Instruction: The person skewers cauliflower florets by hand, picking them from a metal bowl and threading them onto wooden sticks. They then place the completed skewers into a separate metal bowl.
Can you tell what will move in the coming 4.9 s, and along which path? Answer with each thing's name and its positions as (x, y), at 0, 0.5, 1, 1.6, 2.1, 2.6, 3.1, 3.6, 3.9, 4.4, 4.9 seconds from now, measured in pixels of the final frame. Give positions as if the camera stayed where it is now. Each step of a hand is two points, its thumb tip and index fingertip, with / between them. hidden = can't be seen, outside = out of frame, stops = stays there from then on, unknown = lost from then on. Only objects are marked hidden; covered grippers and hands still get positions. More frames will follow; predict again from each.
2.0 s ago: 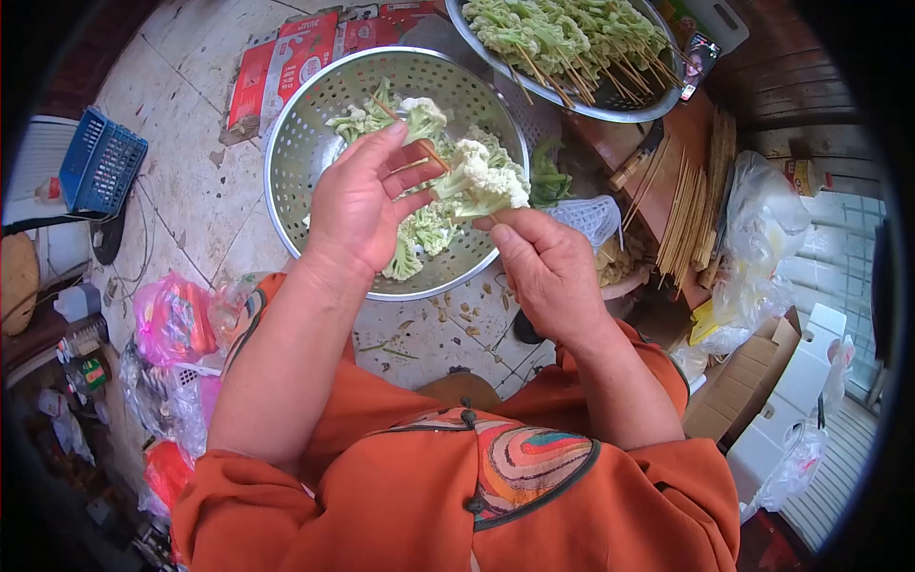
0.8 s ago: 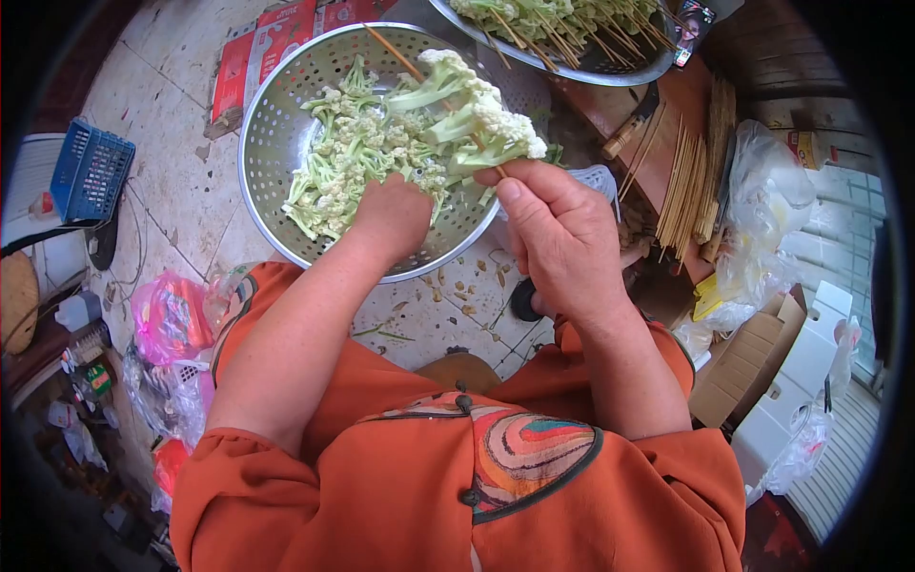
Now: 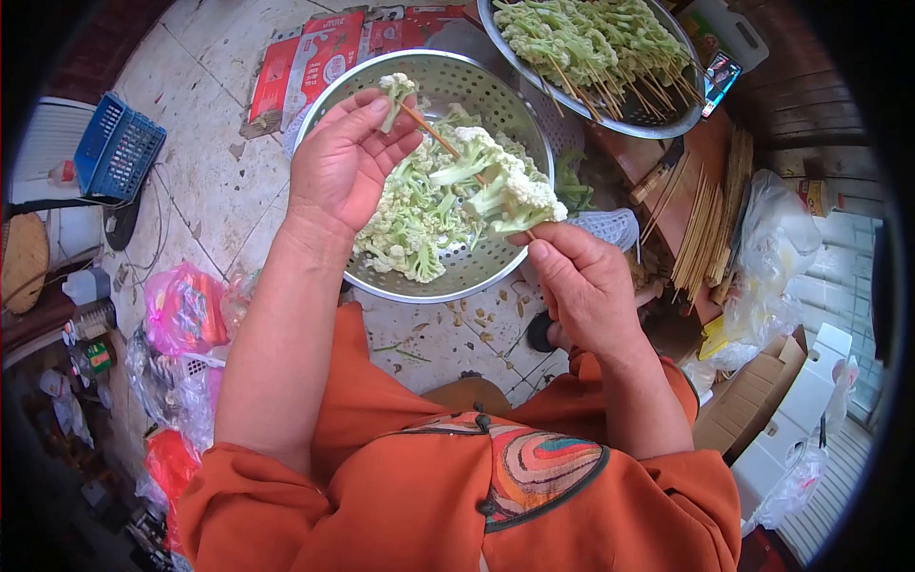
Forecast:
wooden skewer loaded with cauliflower: (489, 183) (492, 189) (500, 200) (498, 197) (498, 194) (496, 186) (523, 164) (530, 169) (491, 181) (480, 179) (484, 178)
small cauliflower floret: (396, 94) (394, 88) (417, 109) (417, 109) (428, 120) (454, 133) (485, 102) (493, 106) (446, 139) (435, 135) (440, 133)
left hand: (378, 100)/(384, 95) (382, 101)/(371, 96) (400, 118)/(395, 108) (396, 115)/(412, 121) (412, 125)/(424, 134) (436, 139)/(445, 150) (467, 198)/(464, 183) (444, 181)/(452, 181) (365, 126)/(376, 110) (364, 119)/(364, 95) (381, 111)/(376, 101)
right hand: (536, 247)/(518, 246) (542, 253)/(524, 253) (550, 257)/(532, 258) (550, 256)/(532, 257) (546, 256)/(530, 255) (540, 248)/(523, 250) (563, 230)/(546, 224) (573, 240)/(554, 239) (548, 252)/(531, 252) (535, 254)/(519, 252) (539, 253)/(526, 251)

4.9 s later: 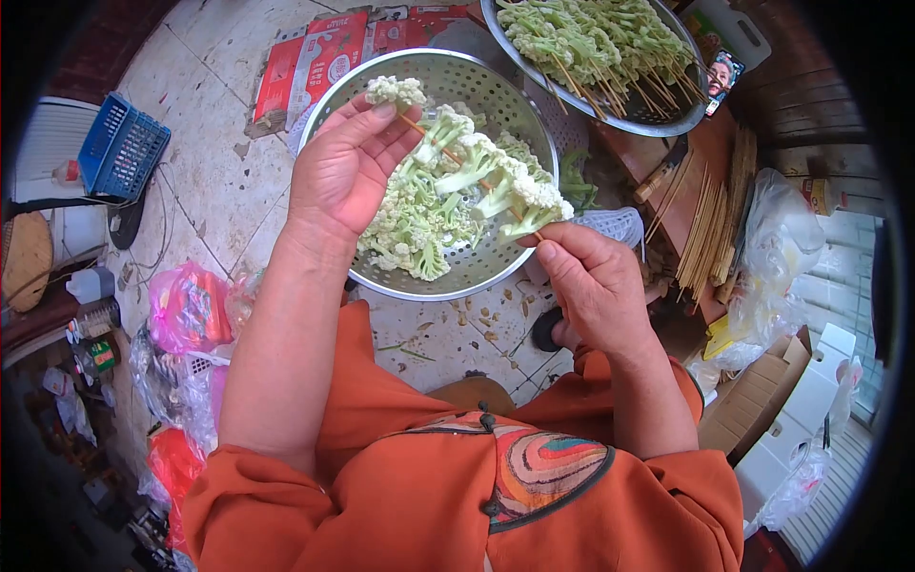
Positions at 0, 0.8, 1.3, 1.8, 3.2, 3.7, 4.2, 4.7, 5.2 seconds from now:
wooden skewer loaded with cauliflower: (489, 174) (488, 176) (490, 182) (493, 181) (484, 169) (491, 173) (524, 171) (518, 178) (548, 165)
small cauliflower floret: (445, 130) (445, 129) (449, 136) (457, 140) (461, 136) (471, 141) hidden hidden hidden
wide-headed cauliflower floret: (395, 94) (386, 90) (401, 101) (434, 119) (437, 112) (450, 120) (510, 132) (505, 137) (533, 113)
left hand: (386, 108)/(381, 98) (376, 105)/(376, 95) (392, 114)/(377, 103) (421, 129)/(410, 118) (423, 124)/(430, 115) (435, 128)/(438, 128) (430, 133)/(425, 122) (426, 138)/(429, 123) (401, 131)/(410, 115)
right hand: (544, 249)/(531, 247) (541, 249)/(528, 247) (540, 254)/(529, 252) (537, 256)/(526, 249) (525, 253)/(513, 247) (529, 251)/(514, 246) (561, 215)/(562, 209) (549, 240)/(558, 247) (573, 256)/(569, 268)

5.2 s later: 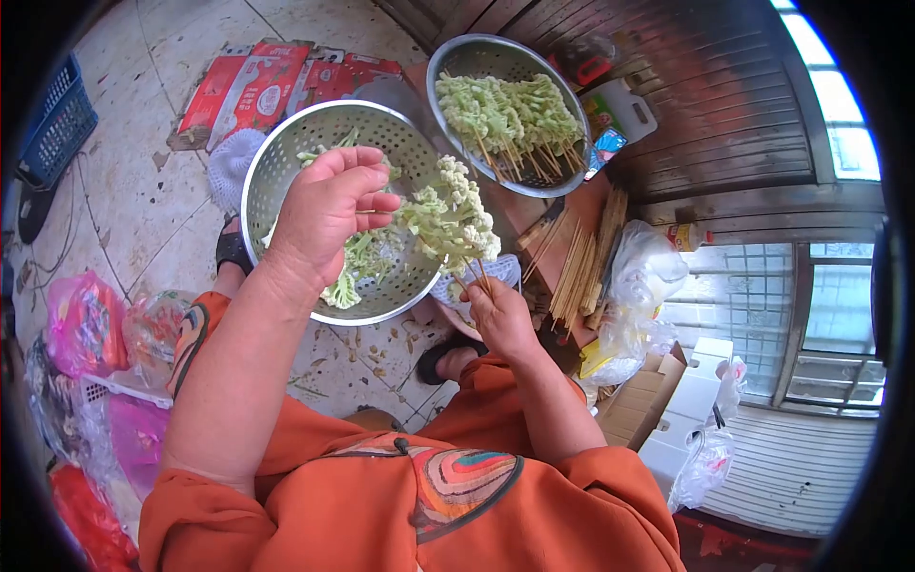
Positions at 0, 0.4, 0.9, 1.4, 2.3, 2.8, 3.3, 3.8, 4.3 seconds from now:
wooden skewer loaded with cauliflower: (463, 214) (554, 107) (518, 105) (526, 113) (526, 113) (526, 113) (526, 113) (526, 113) hidden
wide-headed cauliflower floret: (452, 173) (543, 55) hidden hidden hidden hidden hidden hidden hidden
second wooden skewer loaded with cauliflower: (426, 222) (478, 116) (465, 109) stops
bunch of wooden skewers: hidden hidden hidden hidden (573, 261) (564, 250) (559, 237) (580, 257) (545, 190)
left hand: (379, 173)/(381, 161) (373, 159)/(375, 147) (388, 168)/(391, 155) (412, 176)/(416, 165) (441, 190)/(447, 183) (444, 196)/(447, 189) (448, 197)/(451, 190) (447, 192)/(451, 185) (418, 179)/(420, 171)
right hand: (472, 287)/(467, 297) (533, 198)/(519, 212) (530, 145)/(524, 152) (581, 215)/(574, 218) (558, 289)/(566, 295) (548, 277)/(557, 288) (538, 264)/(553, 269) (565, 263)/(563, 263) (535, 253)/(521, 227)

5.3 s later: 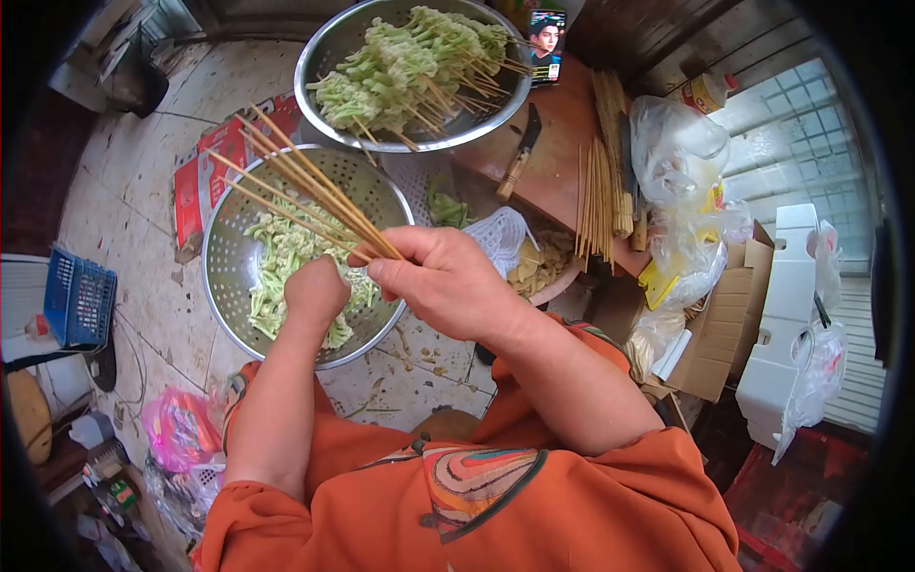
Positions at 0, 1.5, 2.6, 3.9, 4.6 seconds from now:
bunch of wooden skewers: (326, 200) (332, 217) (331, 207) (352, 203) (353, 205)
thick-stemmed green cauliflower floret: hidden (231, 215) (344, 252) stops
left hand: (344, 281)/(329, 275) (216, 231)/(223, 217) (324, 264)/(330, 254) (294, 234)/(292, 230) (225, 217)/(227, 202)
right hand: (374, 267)/(356, 261) (373, 284)/(363, 278) (358, 281)/(362, 285) (380, 274)/(387, 283) (372, 278)/(370, 277)

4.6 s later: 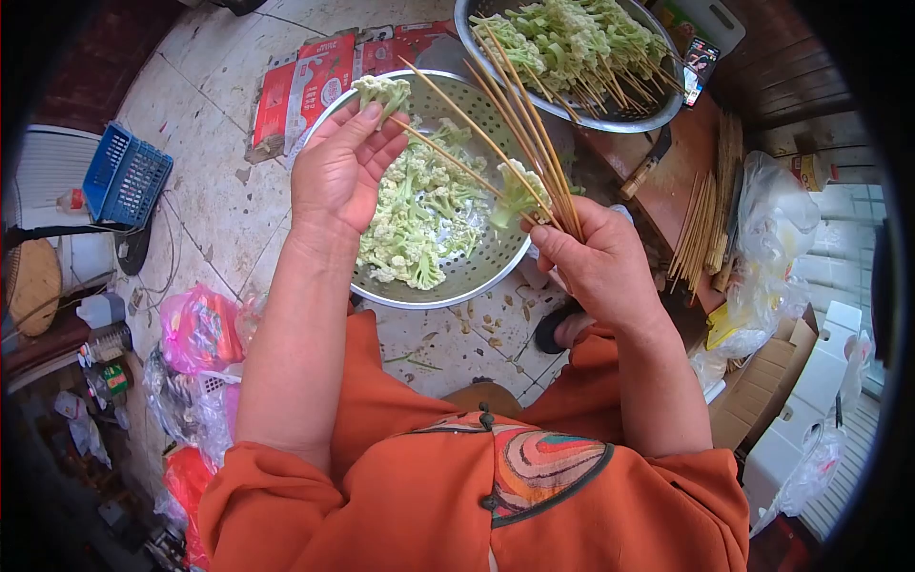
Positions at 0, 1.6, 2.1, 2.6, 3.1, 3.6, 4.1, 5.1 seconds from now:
bunch of wooden skewers: (532, 149) hidden (543, 154) (544, 153) (548, 139) (562, 136) (572, 141) (517, 147)
thick-stemmed green cauliflower floret: (518, 193) hidden (526, 203) (528, 206) (516, 190) (527, 180) (538, 179) (499, 200)
branched cauliflower floret: (382, 94) (399, 104) (413, 109) (421, 120) (474, 147) (493, 143) (505, 140) (458, 165)
left hand: (372, 108)/(372, 95) (384, 114)/(386, 97) (396, 119)/(401, 107) (398, 127)/(406, 125) (458, 160)/(462, 160) (449, 143)/(456, 139) (450, 203)/(436, 199) (359, 121)/(372, 115)

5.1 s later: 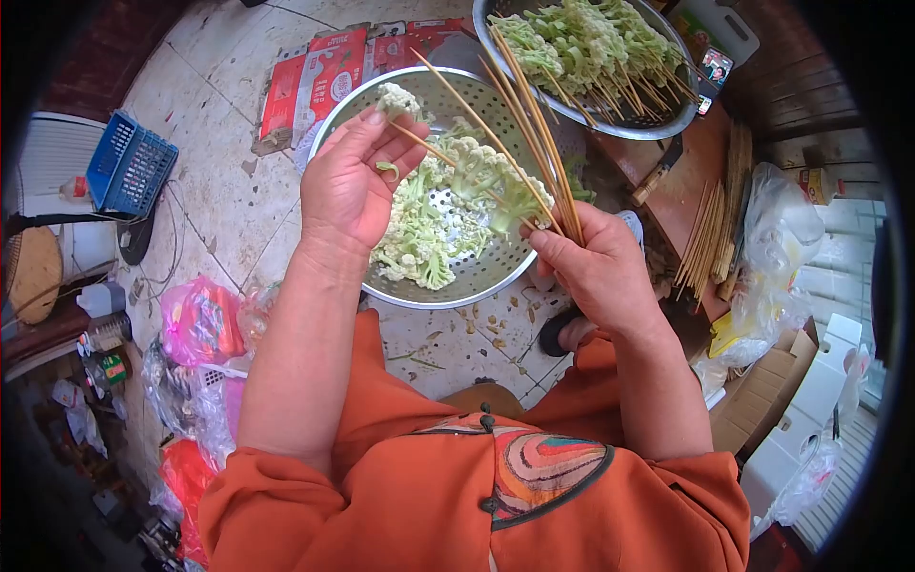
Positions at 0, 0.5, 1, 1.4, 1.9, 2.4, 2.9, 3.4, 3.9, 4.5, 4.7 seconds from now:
bunch of wooden skewers: (538, 150) (546, 153) (551, 154) (551, 147) (552, 145) (563, 153) (562, 157) (560, 150) (625, 137) (622, 153) (590, 153)
thick-stemmed green cauliflower floret: (518, 203) (527, 207) (530, 208) (529, 199) (531, 197) (541, 210) (542, 213) (537, 202) (589, 175) (587, 182) (563, 199)
branched cauliflower floret: (478, 166) (488, 167) (494, 168) (500, 165) (500, 162) (507, 170) (507, 174) (505, 167) (560, 132) (558, 138) (528, 158)
pale cauliflower floret: (397, 103) (414, 102) (437, 111) (474, 136) (462, 123) (436, 106) (444, 116) (474, 134) (533, 91) (525, 93) (494, 120)
left hand: (377, 116)/(390, 111) (393, 112)/(402, 105) (414, 118)/(428, 118) (456, 146)/(462, 144) (440, 132)/(451, 130) (418, 120)/(424, 114) (421, 124)/(434, 128) (453, 144)/(462, 146) (471, 147)/(468, 142) (474, 195)/(463, 187) (452, 143)/(450, 144)
right hand: (535, 236)/(533, 243) (542, 239)/(539, 244) (541, 239)/(535, 238) (539, 230)/(537, 233) (543, 229)/(536, 226) (554, 241)/(549, 242) (553, 244)/(548, 245) (546, 233)/(539, 229) (595, 210)/(591, 220) (594, 223)/(584, 217) (578, 234)/(573, 245)

